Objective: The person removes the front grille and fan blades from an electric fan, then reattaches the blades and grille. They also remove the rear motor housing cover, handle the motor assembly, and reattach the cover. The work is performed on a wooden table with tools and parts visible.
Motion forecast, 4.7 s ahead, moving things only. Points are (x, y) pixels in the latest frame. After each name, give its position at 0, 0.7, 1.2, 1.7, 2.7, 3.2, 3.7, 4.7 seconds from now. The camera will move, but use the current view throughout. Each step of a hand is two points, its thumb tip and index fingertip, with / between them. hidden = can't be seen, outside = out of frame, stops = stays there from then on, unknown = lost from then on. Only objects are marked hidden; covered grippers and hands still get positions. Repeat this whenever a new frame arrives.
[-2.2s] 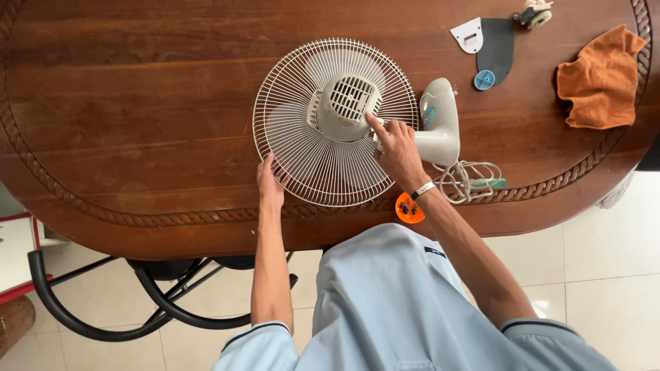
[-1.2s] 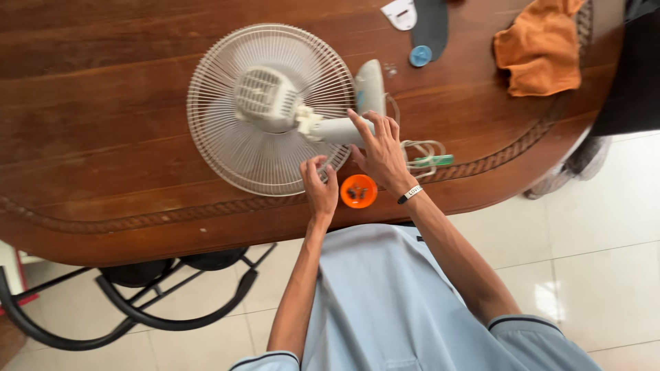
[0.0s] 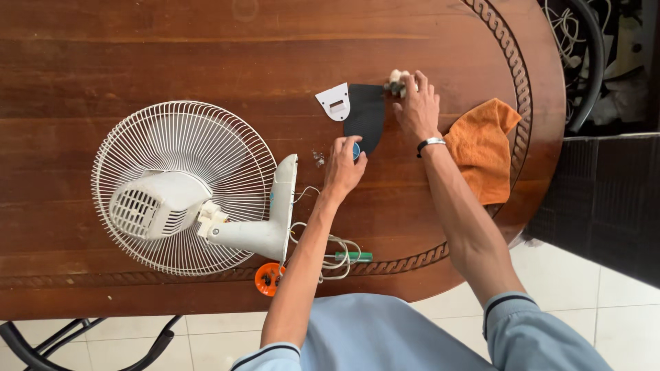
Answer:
white vented motor cover: (157, 206) (157, 206) (176, 175) (79, 176) (74, 192) (68, 212) (73, 218) (55, 219)
fan oscillation gearbox: (398, 83) (412, 137) (284, 193) (235, 179) (213, 169) (198, 162) (195, 170) (205, 168)
left hand: (363, 154)/(359, 137) (318, 165)/(316, 148) (224, 179)/(154, 148) (91, 174)/(24, 138) (75, 189)/(27, 175) (90, 205)/(20, 202) (91, 208)/(26, 210) (196, 179)/(193, 160)
right hand: (397, 105)/(405, 77) (406, 142)/(421, 132) (280, 205)/(286, 193) (218, 194)/(239, 176) (209, 171)/(209, 167) (188, 179)/(196, 165) (192, 192)/(198, 185) (191, 195)/(198, 176)

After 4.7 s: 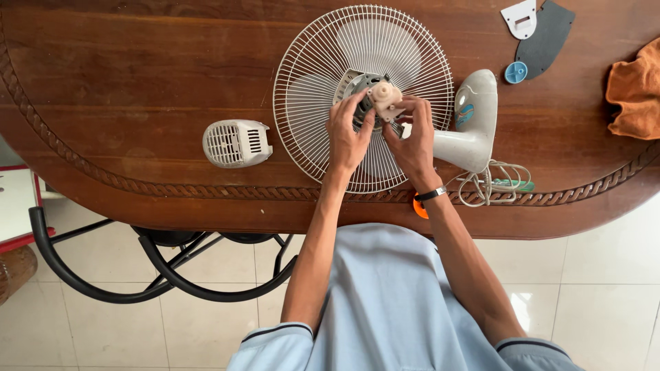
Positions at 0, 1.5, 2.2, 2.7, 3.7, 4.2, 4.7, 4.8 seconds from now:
fan oscillation gearbox: (385, 99) (392, 99) (413, 91) (389, 89) (374, 99) (374, 94) (384, 88) (387, 90)
left hand: (374, 111)/(365, 92) (369, 111)/(372, 104) (384, 105)/(386, 93) (370, 107)/(367, 89) (371, 99)/(362, 91) (350, 95)/(353, 84) (354, 103)/(361, 86) (356, 100)/(363, 84)
right hand: (380, 124)/(400, 102) (416, 94)/(405, 104) (428, 97)/(403, 98) (412, 90)/(401, 99) (419, 117)/(412, 122) (383, 113)/(400, 82) (395, 104)/(397, 79) (405, 101)/(400, 79)

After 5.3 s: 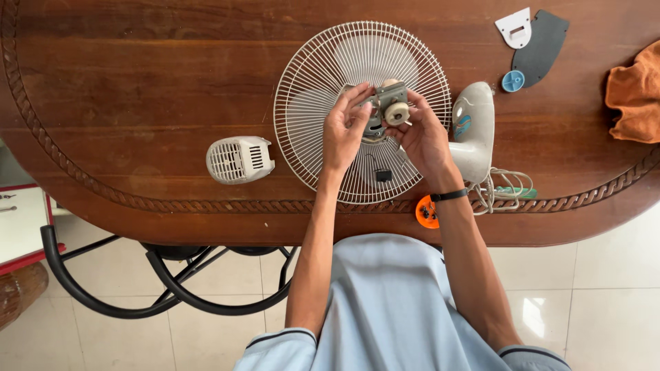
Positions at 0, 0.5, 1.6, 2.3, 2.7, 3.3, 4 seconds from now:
fan oscillation gearbox: (391, 103) (394, 111) (375, 111) (380, 109) (383, 109) (387, 103) (382, 115)
left hand: (367, 106)/(367, 87) (370, 114)/(376, 98) (352, 118)/(360, 104) (371, 128)/(363, 110) (375, 126)/(367, 108) (381, 130)/(375, 121) (361, 119)/(365, 110)
right hand: (415, 108)/(400, 91) (411, 113)/(396, 98) (374, 135)/(374, 95) (378, 139)/(389, 80) (380, 132)/(385, 85) (380, 119)/(403, 85) (386, 129)/(403, 97)

